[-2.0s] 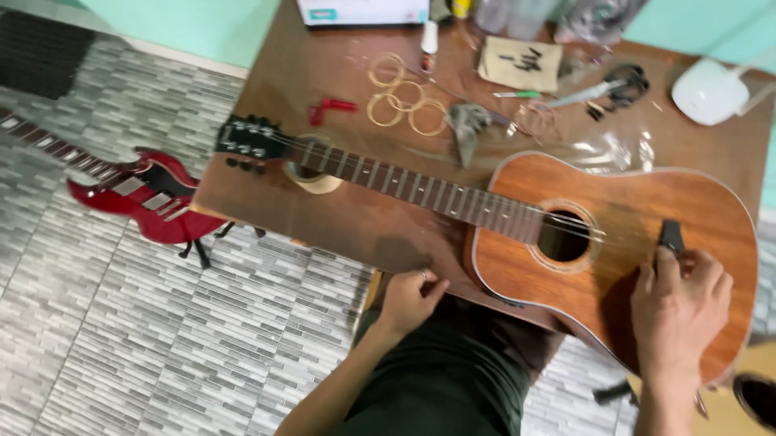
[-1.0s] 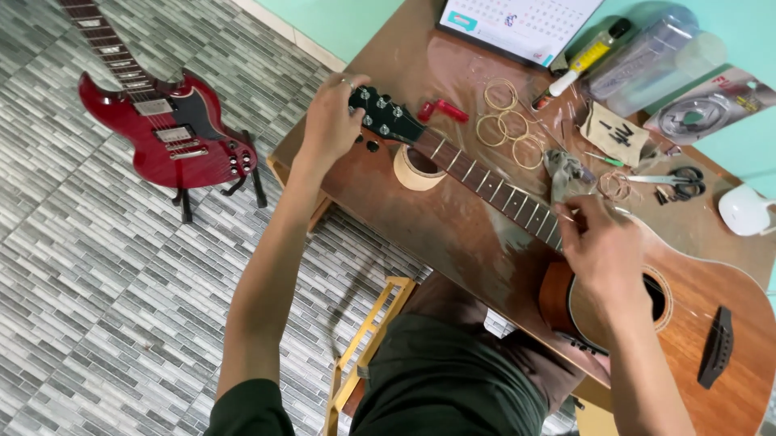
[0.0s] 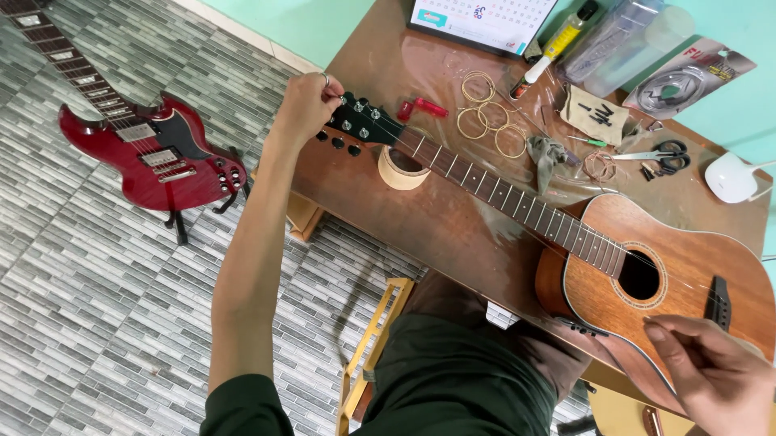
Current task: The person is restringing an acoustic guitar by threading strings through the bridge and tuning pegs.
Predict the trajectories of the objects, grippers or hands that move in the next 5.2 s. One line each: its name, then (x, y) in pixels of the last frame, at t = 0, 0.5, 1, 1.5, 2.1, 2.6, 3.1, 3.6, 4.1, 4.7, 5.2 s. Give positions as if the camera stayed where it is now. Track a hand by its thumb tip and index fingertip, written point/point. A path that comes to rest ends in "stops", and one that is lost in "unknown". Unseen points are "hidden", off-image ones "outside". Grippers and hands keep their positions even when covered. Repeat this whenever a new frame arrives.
thin metal guitar string: (497, 212) (516, 207) (521, 204) (482, 244) (418, 198) (344, 125) (341, 92) (347, 92) (351, 85) (348, 88) (346, 92)
left hand: (340, 99)/(344, 97) (334, 99)/(336, 98) (324, 96)/(340, 93) (433, 231)/(446, 190) (431, 233)/(426, 240) (342, 148)/(349, 132) (338, 95)/(339, 94) (340, 102)/(338, 99) (342, 101)/(344, 99) (340, 88)/(340, 92) (341, 98)/(343, 90)
right hand: (655, 330)/(655, 325) (669, 317)/(672, 316) (696, 312)/(702, 315) (584, 385)/(580, 387) (346, 100)/(349, 91) (346, 93)/(348, 92) stops

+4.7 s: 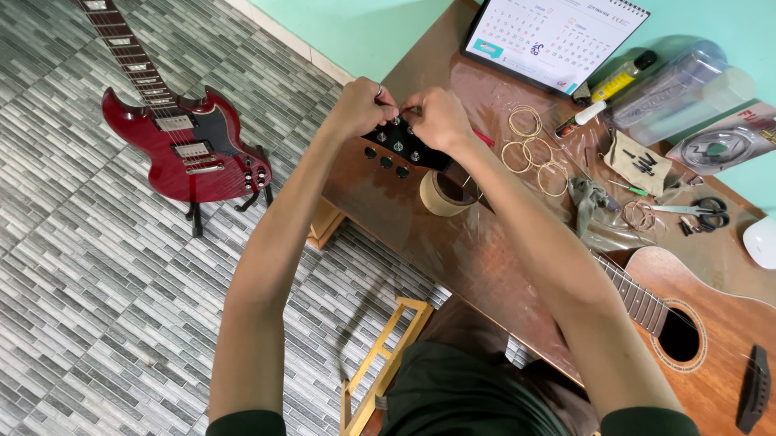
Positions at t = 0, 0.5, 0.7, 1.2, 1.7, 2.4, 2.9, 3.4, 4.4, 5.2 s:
thin metal guitar string: (404, 113) (401, 117) (403, 114) (405, 110) (407, 84) (594, 384) outside outside outside outside
left hand: (395, 111)/(394, 116) (396, 122)/(399, 114) (397, 119)/(401, 114) (399, 112)/(394, 118) (378, 99)/(391, 87) (591, 391)/(591, 386) outside outside outside outside
right hand: (410, 113)/(397, 116) (405, 116)/(398, 112) (407, 117)/(401, 113) (418, 109)/(410, 117) (426, 79)/(417, 85) (599, 381)/(596, 390) outside outside outside outside

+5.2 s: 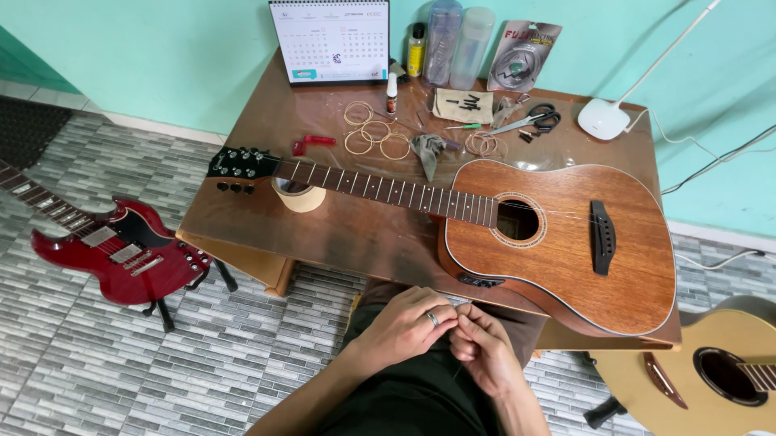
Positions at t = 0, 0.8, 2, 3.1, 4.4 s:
thin metal guitar string: (457, 317) (458, 320) (437, 339) (453, 335) (487, 330)
left hand: (454, 316)/(450, 316) (454, 318)/(455, 323) (425, 336)/(430, 341) (443, 329)/(444, 332) (483, 340)/(482, 327)
right hand: (461, 317)/(457, 325) (463, 322)/(467, 330) (436, 342)/(437, 341) (451, 339)/(457, 341) (494, 330)/(498, 323)

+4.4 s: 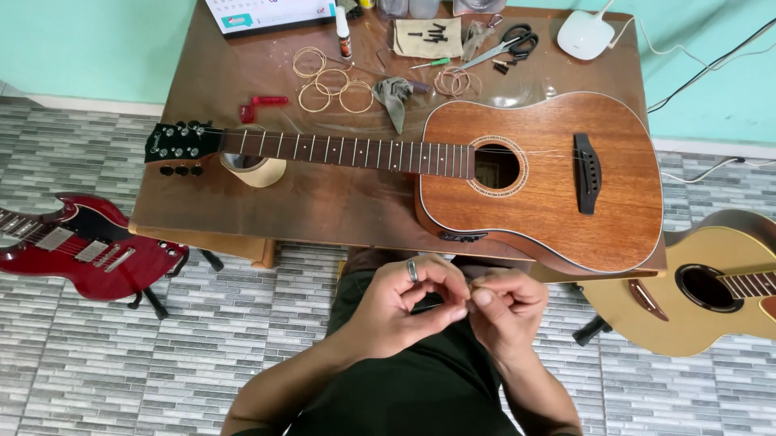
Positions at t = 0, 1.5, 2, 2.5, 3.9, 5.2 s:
thin metal guitar string: (469, 297) (456, 274) (458, 283) (465, 288) (449, 283) (464, 292)
left hand: (465, 311)/(463, 298) (449, 274)/(448, 273) (450, 279)/(446, 280) (458, 288)/(449, 286) (438, 280)/(439, 286) (455, 294)/(457, 290)
right hand: (477, 293)/(481, 286) (465, 283)/(462, 277) (466, 288)/(467, 282) (474, 293)/(482, 288) (455, 289)/(459, 284) (470, 298)/(470, 290)

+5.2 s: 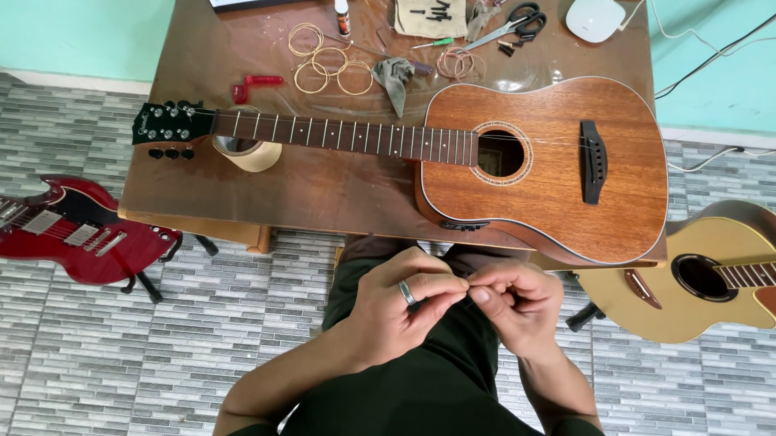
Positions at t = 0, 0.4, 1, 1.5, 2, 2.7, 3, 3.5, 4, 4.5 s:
thin metal guitar string: (469, 286) (470, 284) (469, 292) (473, 294) (469, 296) (478, 300) (473, 295) (479, 298) (480, 291) (491, 292)
left hand: (461, 288)/(464, 284) (459, 282)/(459, 282) (467, 292)/(456, 288) (472, 297)/(467, 292) (463, 296)/(459, 293) (477, 306)/(469, 297) (470, 296)/(459, 291) (478, 299)/(467, 295) (475, 295)/(469, 287) (482, 294)/(477, 293)
right hand: (474, 291)/(474, 283) (482, 285)/(480, 281) (478, 296)/(479, 289) (484, 299)/(481, 291) (478, 304)/(478, 294) (484, 302)/(483, 292) (481, 300)/(477, 291) (486, 303)/(486, 292) (490, 296)/(491, 287) (497, 296)/(503, 294)

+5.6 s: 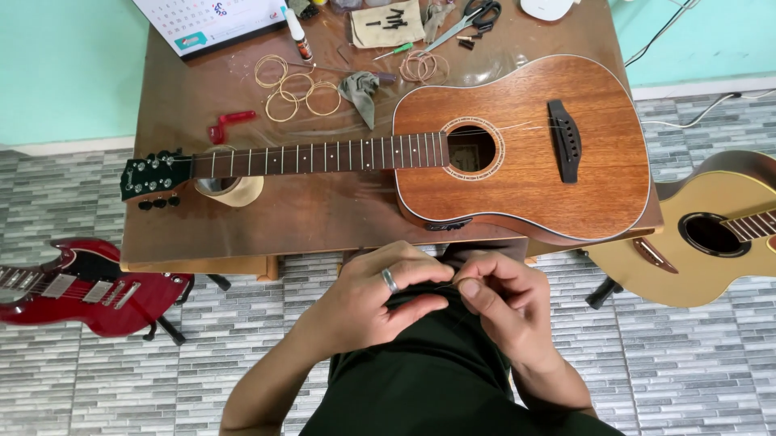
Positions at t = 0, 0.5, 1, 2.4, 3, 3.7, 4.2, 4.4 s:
thin metal guitar string: (453, 283) (450, 317) (454, 317) (452, 328) (411, 358) (418, 247) (435, 211) (443, 227)
left hand: (446, 294)/(449, 280) (450, 278)/(452, 276) (448, 291)/(455, 274) outside (433, 293)/(442, 278) (368, 237)/(378, 239) (422, 249)/(427, 243) (412, 243)/(413, 238)
right hand: (465, 281)/(461, 287) (463, 279)/(459, 285) (462, 275)/(457, 284) (478, 258)/(459, 249) (437, 285)/(446, 282) (483, 237)/(476, 237) (458, 219)/(460, 205) (472, 216)/(528, 185)

